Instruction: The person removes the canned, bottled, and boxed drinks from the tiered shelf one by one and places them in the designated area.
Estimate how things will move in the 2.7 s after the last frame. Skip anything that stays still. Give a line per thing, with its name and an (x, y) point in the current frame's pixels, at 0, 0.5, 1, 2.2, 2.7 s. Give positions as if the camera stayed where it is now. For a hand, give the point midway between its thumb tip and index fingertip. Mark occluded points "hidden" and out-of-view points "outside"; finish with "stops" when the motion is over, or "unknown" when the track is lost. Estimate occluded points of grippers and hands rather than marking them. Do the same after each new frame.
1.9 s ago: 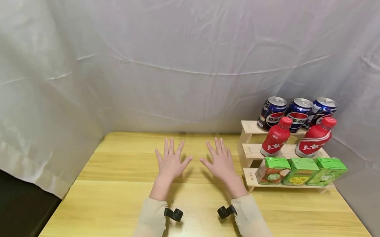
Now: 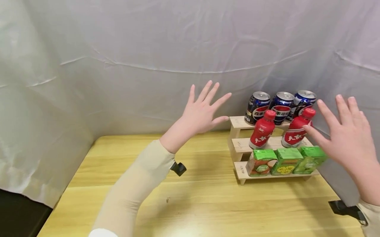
left hand: (231, 106) (251, 97) (260, 94) (264, 98) (263, 99)
right hand: (313, 114) (345, 138) (324, 163) (312, 182) (313, 183)

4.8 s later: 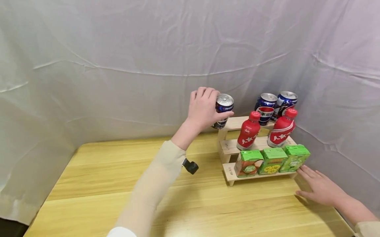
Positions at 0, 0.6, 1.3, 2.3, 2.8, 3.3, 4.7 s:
blue Pepsi can: (222, 111) (199, 111) (165, 124) (136, 143) (128, 148) (126, 149) (126, 151)
left hand: (226, 105) (201, 106) (165, 118) (135, 137) (128, 141) (127, 142) (127, 137)

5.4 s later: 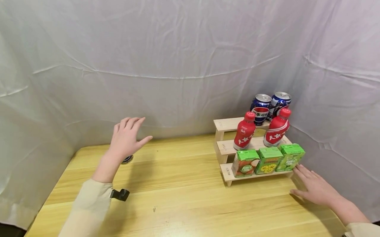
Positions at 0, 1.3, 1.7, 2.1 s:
left hand: (149, 128) (214, 104) (234, 98) (253, 97)

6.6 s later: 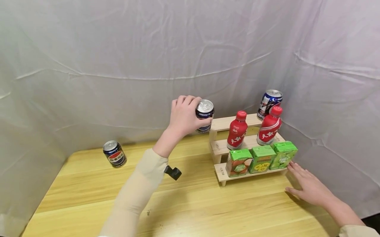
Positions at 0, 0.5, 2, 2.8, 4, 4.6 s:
blue Pepsi can: (204, 116) (187, 124) (150, 147) (143, 150) stops
left hand: (207, 110) (189, 119) (152, 142) (145, 145) (142, 144) (150, 135)

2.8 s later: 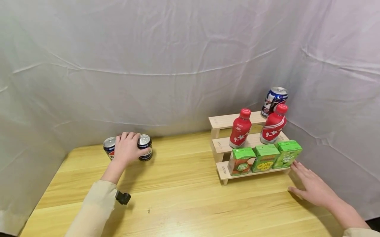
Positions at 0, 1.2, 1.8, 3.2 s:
left hand: (146, 143) (143, 141) (151, 132) (210, 94)

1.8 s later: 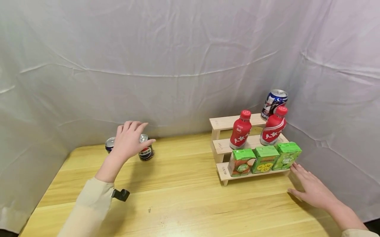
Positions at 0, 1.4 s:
left hand: (152, 132) (212, 95)

